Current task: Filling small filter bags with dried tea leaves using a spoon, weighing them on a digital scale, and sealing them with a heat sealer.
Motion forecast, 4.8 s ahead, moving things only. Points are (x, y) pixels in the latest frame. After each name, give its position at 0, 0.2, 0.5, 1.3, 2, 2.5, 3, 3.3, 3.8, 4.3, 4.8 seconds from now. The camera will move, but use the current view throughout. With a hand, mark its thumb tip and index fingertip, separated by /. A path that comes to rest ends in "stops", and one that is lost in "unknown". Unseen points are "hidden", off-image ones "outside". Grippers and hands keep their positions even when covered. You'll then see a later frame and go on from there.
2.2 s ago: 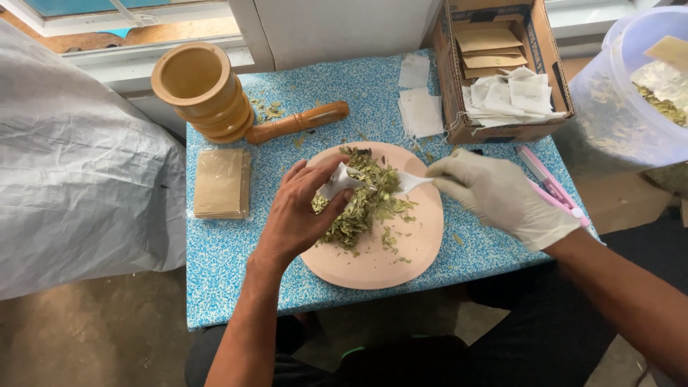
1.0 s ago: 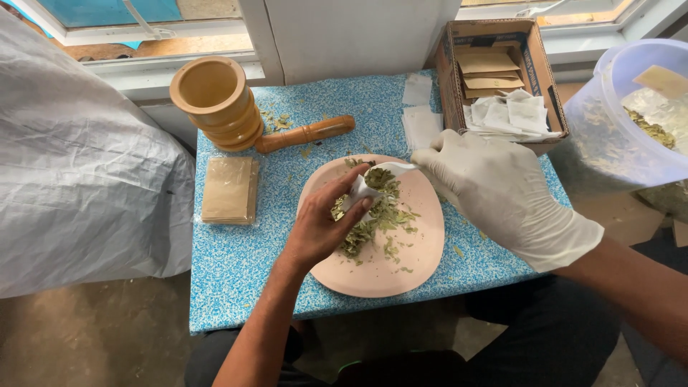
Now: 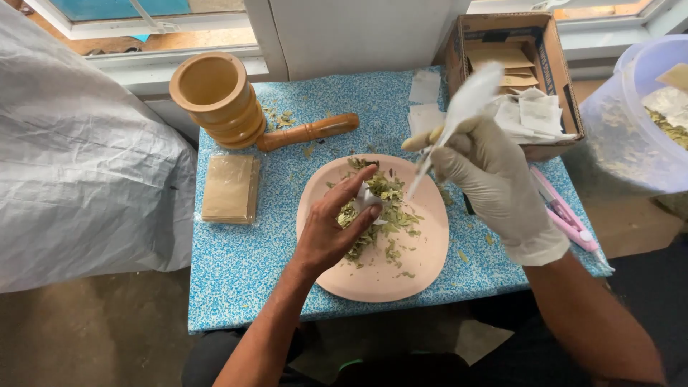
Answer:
white plastic spoon: (450, 125) (456, 129) (414, 157) (420, 162) (446, 153) (429, 163) (413, 170) (427, 164) (412, 172) stops
right hand: (436, 153)/(434, 146) (433, 155)/(430, 137) (400, 183)/(402, 166) (404, 186)/(402, 164) (424, 171)/(420, 160) (414, 183)/(409, 169) (393, 191)/(396, 175) (405, 179)/(405, 166) (385, 189)/(385, 177) (396, 192)/(396, 174) (391, 195)/(392, 178)

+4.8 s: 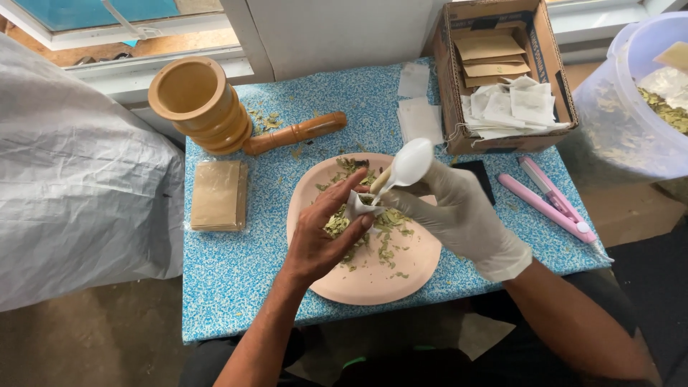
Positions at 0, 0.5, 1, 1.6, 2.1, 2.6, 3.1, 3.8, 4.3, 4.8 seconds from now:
white plastic spoon: (394, 177) (407, 205) (394, 236) stops
small white filter bag: (361, 206) (317, 184) (332, 189) (362, 193) (360, 191) (359, 191) (361, 196) (360, 204) (365, 214) (372, 211)
left hand: (371, 219)/(360, 168) (327, 195)/(305, 146) (347, 202)/(323, 151) (357, 204)/(336, 157) (340, 193)/(342, 185) (351, 198)/(346, 192) (360, 202)/(352, 198) (355, 206)/(348, 201) (360, 230)/(360, 213) (366, 230)/(360, 222)
right hand: (373, 199)/(374, 182) (418, 211)/(411, 207) (385, 218)/(388, 193) (381, 187)/(376, 175) (388, 187)/(381, 183) (369, 191)/(365, 186) (372, 195)/(364, 192) (374, 197)/(360, 171) (376, 207)/(372, 201) (374, 216)/(360, 191)

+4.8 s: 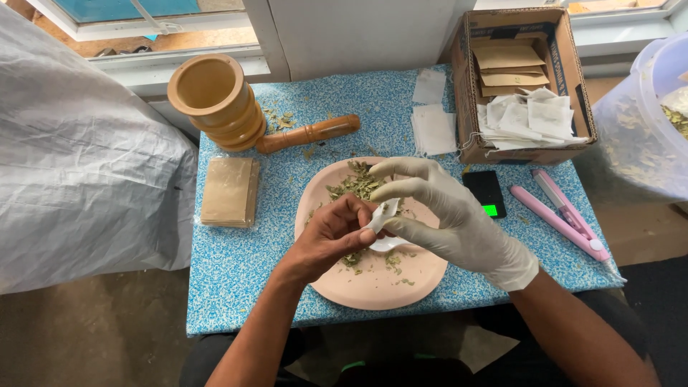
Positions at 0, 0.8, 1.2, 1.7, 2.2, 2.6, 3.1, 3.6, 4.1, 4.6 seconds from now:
small white filter bag: (382, 216) (360, 200) (374, 217) (368, 212) (348, 202) (362, 200) (373, 199) (366, 193) (358, 187) (355, 189)
left hand: (374, 235)/(369, 227) (358, 231)/(346, 222) (376, 237)/(365, 229) (369, 232)/(356, 225) (341, 198)/(340, 199) (353, 206)/(344, 201) (361, 207)/(356, 201) (362, 206)/(355, 194) (360, 207)/(354, 194) (365, 208)/(350, 165)
right hand: (384, 222)/(371, 196) (403, 203)/(383, 173) (385, 219)/(385, 187) (406, 184)/(386, 175) (365, 226)/(358, 195) (378, 211)/(372, 202) (390, 191)/(380, 184) (395, 187)/(383, 180) (367, 214)/(372, 184) (377, 206)/(373, 186)

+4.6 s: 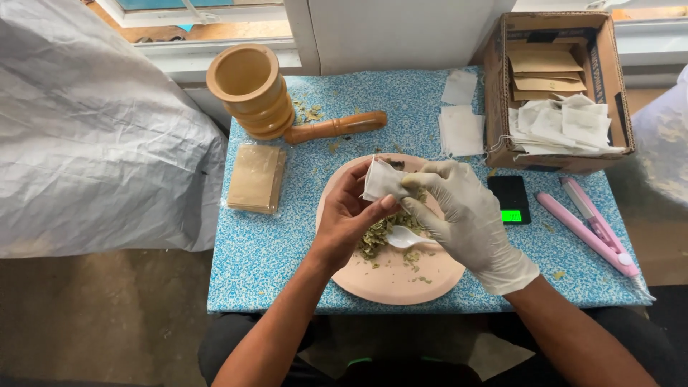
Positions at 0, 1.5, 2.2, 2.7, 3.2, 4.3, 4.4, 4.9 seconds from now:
small white filter bag: (385, 182) (523, 187) (523, 187) (523, 187) (508, 189) (420, 195) (403, 183) (361, 169)
left hand: (393, 201)/(381, 159) (356, 175)/(359, 160) (347, 168)/(353, 158) (346, 165)/(355, 157) (347, 167)/(356, 158) (418, 221)/(415, 183) (404, 210)/(397, 171) (364, 195)/(361, 156)
right hand: (405, 200)/(403, 180) (608, 139)/(598, 132) (614, 153)/(605, 149) (540, 188)/(537, 176) (513, 196)/(520, 188) (430, 215)/(433, 199) (447, 213)/(446, 208) (450, 243)/(460, 238)

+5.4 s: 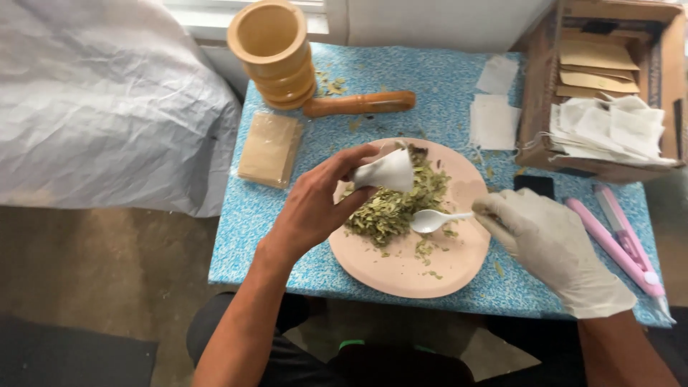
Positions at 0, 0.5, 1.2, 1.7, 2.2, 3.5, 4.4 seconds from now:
white plastic spoon: (451, 217) (479, 184) (459, 191) (442, 195) (457, 191) (433, 235) (430, 228)
small white filter bag: (385, 172) (398, 184) (406, 183) (401, 183) (400, 182) (398, 158) (444, 182)
left hand: (373, 192)/(374, 151) (382, 201)/(390, 165) (389, 196)/(394, 183) (382, 189)/(395, 169) (380, 192)/(378, 176) (375, 162)/(387, 167) (435, 198)/(436, 180)
right hand: (480, 219)/(482, 209) (520, 189)/(525, 184) (493, 199)/(485, 182) (472, 198)/(460, 185) (490, 192)/(479, 181) (450, 229)/(447, 209) (462, 204)/(461, 192)

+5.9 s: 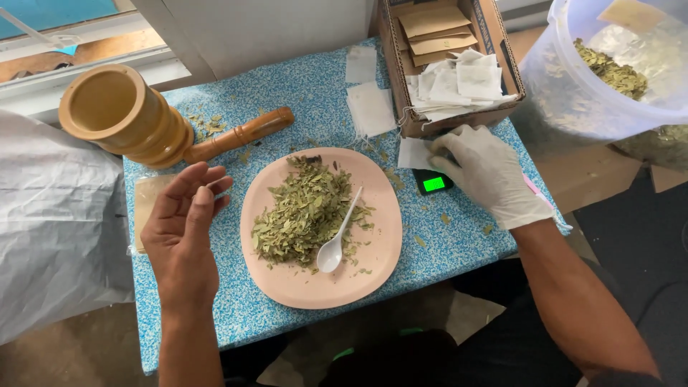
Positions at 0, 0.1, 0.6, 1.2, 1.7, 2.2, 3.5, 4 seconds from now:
small white filter bag: (417, 154) (419, 155) (422, 154) (422, 154) (422, 154) (416, 156) (416, 161) (430, 204)
right hand: (432, 160)/(438, 150) (433, 158)/(439, 146) (500, 104)/(491, 105) (475, 124)/(468, 119) (437, 157)/(438, 146) (430, 165)/(430, 150) (431, 163)/(431, 155) (445, 203)/(445, 202)

